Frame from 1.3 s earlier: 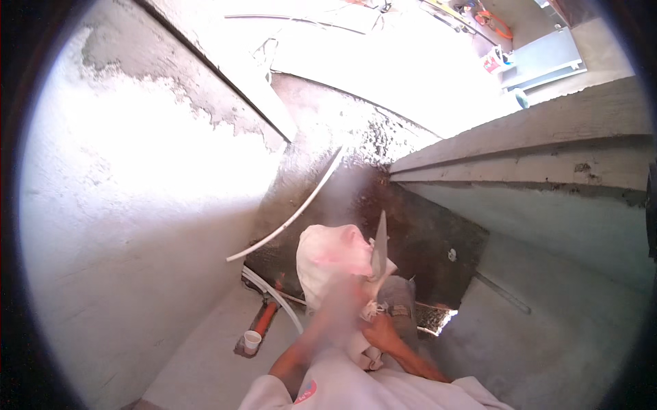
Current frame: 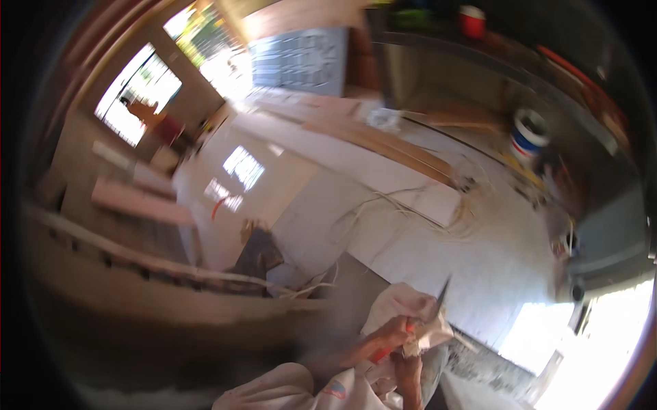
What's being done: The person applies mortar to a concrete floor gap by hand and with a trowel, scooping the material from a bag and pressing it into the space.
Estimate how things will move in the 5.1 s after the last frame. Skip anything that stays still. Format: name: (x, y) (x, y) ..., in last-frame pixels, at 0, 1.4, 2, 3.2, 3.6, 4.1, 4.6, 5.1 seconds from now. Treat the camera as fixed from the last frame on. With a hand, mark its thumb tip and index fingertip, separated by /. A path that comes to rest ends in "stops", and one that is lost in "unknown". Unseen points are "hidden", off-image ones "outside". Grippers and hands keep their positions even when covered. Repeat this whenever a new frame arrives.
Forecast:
white woven sack: (402, 313) (553, 349) (539, 377) (518, 380) (518, 380) (518, 380) (518, 380) hidden
trowel with orange handle: (426, 321) (565, 337) (545, 371) (548, 325) (532, 320) (505, 311) (464, 295) (421, 299)
left hand: (410, 338)/(418, 326) (562, 338)/(562, 339) (540, 373)/(540, 374) (549, 320)/(550, 318) (520, 249)/(517, 257) (509, 282)/(507, 285) (483, 312)/(482, 313) (441, 301)/(444, 299)
right hand: (393, 355)/(399, 351) (553, 331)/(551, 331) (539, 369)/(535, 370) (501, 299)/(496, 307) (461, 238)/(449, 244) (463, 212)/(451, 210) (432, 260)/(421, 257) (383, 279)/(374, 276)

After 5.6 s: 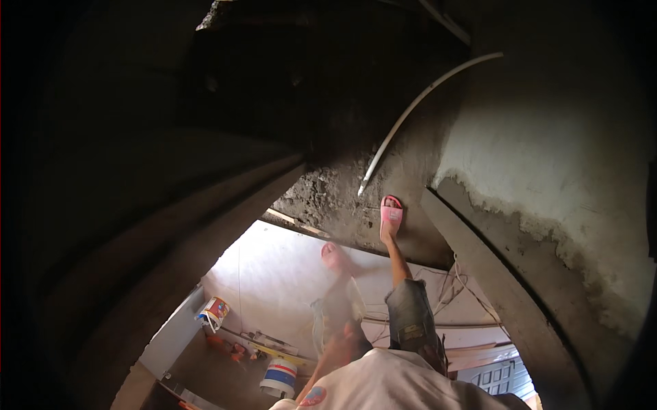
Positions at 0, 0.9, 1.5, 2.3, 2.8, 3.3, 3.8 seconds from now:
trowel with orange handle: (356, 305) (293, 144) (302, 129) (311, 166) (310, 168) (310, 198) (306, 188)
left hand: (339, 330)/(335, 326) (318, 147)/(310, 148) (312, 147)/(308, 135) (324, 171)/(312, 164) (326, 175)/(315, 165) (322, 209)/(317, 208) (312, 200)/(305, 192)
right hand: (418, 343)/(426, 336) (404, 223)/(408, 209) (401, 236)/(405, 223) (400, 273)/(419, 267) (391, 252)/(412, 245) (393, 245)/(412, 236) (398, 249)/(416, 243)

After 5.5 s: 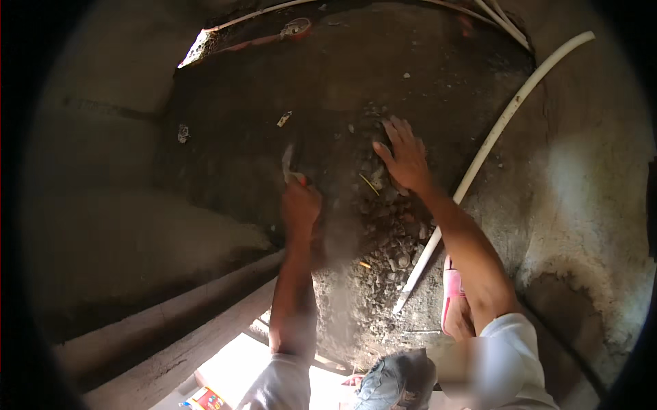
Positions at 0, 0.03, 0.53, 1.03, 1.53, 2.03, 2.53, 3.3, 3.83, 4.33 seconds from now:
trowel with orange handle: (289, 169) (288, 168) (324, 182) (335, 259) (290, 337) (382, 188) (390, 200) (340, 301) (341, 294) (330, 174)
left hand: (315, 189)/(305, 182) (314, 187)/(304, 181) (339, 207)/(326, 192) (336, 283)/(333, 267) (301, 353)/(298, 342) (384, 205)/(382, 195) (382, 206)/(382, 203) (338, 312)/(347, 292) (337, 312)/(342, 294) (348, 201)/(340, 191)
right hand: (383, 149)/(398, 123) (377, 142)/(391, 116) (357, 149)/(370, 132) (370, 234)/(376, 218) (366, 308)/(370, 293) (421, 285)/(428, 275) (428, 280)/(442, 265) (426, 280)/(434, 269) (407, 275)/(422, 258) (377, 289)/(392, 273)

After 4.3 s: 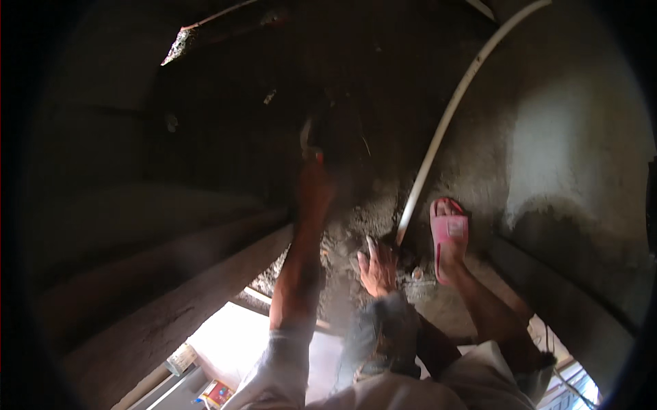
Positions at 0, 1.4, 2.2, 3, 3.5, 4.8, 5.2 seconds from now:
trowel with orange handle: (309, 143) (319, 182) (305, 157) (315, 247) (299, 302) (273, 286) (251, 268)
left hand: (328, 166)/(320, 158) (326, 200)/(309, 188) (323, 181)/(306, 163) (325, 259)/(323, 244) (301, 323)/(299, 315) (279, 305)/(276, 297) (266, 279)/(262, 276)
right hand: (365, 247)/(377, 229) (346, 152)/(352, 132) (347, 130)/(360, 107) (350, 210)/(352, 201) (327, 273)/(327, 262) (360, 290)/(368, 272) (370, 295)/(381, 274)

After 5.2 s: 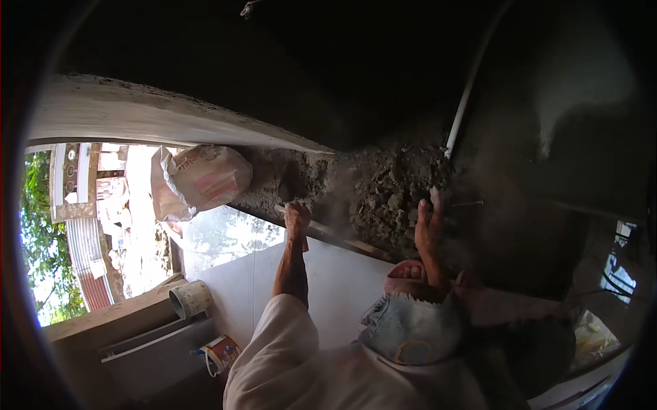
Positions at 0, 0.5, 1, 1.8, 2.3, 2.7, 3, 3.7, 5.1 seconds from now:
trowel with orange handle: (291, 195) (270, 237) (259, 193) (274, 202) (291, 200) (266, 187) (302, 212) (303, 200) (280, 205)
left hand: (304, 207)/(299, 206) (285, 241)/(280, 245) (265, 197)/(265, 207) (286, 205)/(288, 212) (299, 204)/(298, 206) (286, 195)/(285, 195) (303, 221)/(300, 219) (309, 209)/(307, 209) (294, 209)/(289, 194)
right hand: (416, 203)/(425, 188) (420, 197)/(433, 193) (432, 208)/(446, 212) (382, 210)/(407, 204) (367, 205)/(393, 197) (358, 205)/(383, 194) (343, 214)/(371, 199) (337, 207)/(371, 201) (250, 191)/(266, 172)

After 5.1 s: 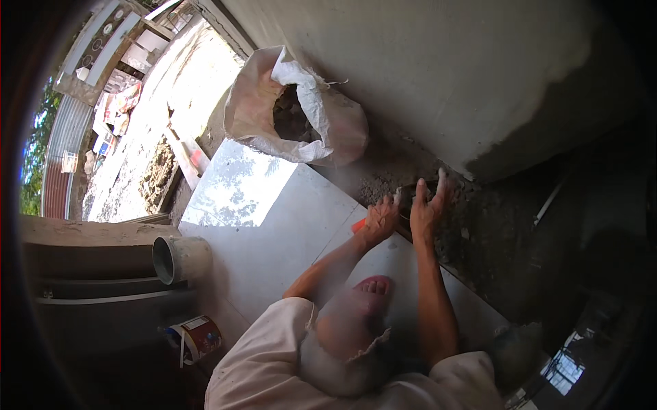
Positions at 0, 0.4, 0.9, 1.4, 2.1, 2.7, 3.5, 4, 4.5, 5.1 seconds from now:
white woven sack: (295, 111) (279, 109) (304, 109) (340, 128) (370, 153) stops
trowel with orange handle: (390, 203) (363, 222) (362, 208) (362, 208) (362, 208) (346, 227) (438, 210) (378, 229) (397, 202) (403, 204)
left hand: (398, 214)/(397, 196) (386, 219)/(382, 205) (312, 171)/(315, 130) (346, 188)/(359, 170) (371, 255)/(374, 242) (353, 228)/(351, 219) (416, 223)/(418, 214) (368, 254)/(365, 244) (386, 211)/(388, 206) (393, 217)/(397, 210)
right hand: (414, 178)/(434, 168) (319, 126)/(316, 104) (354, 142)/(362, 115) (392, 135)/(381, 123) (428, 173)/(449, 160) (478, 219)/(490, 224) (459, 236)/(481, 246) (475, 244)/(494, 255) (394, 222)/(417, 205) (413, 216)/(421, 201)

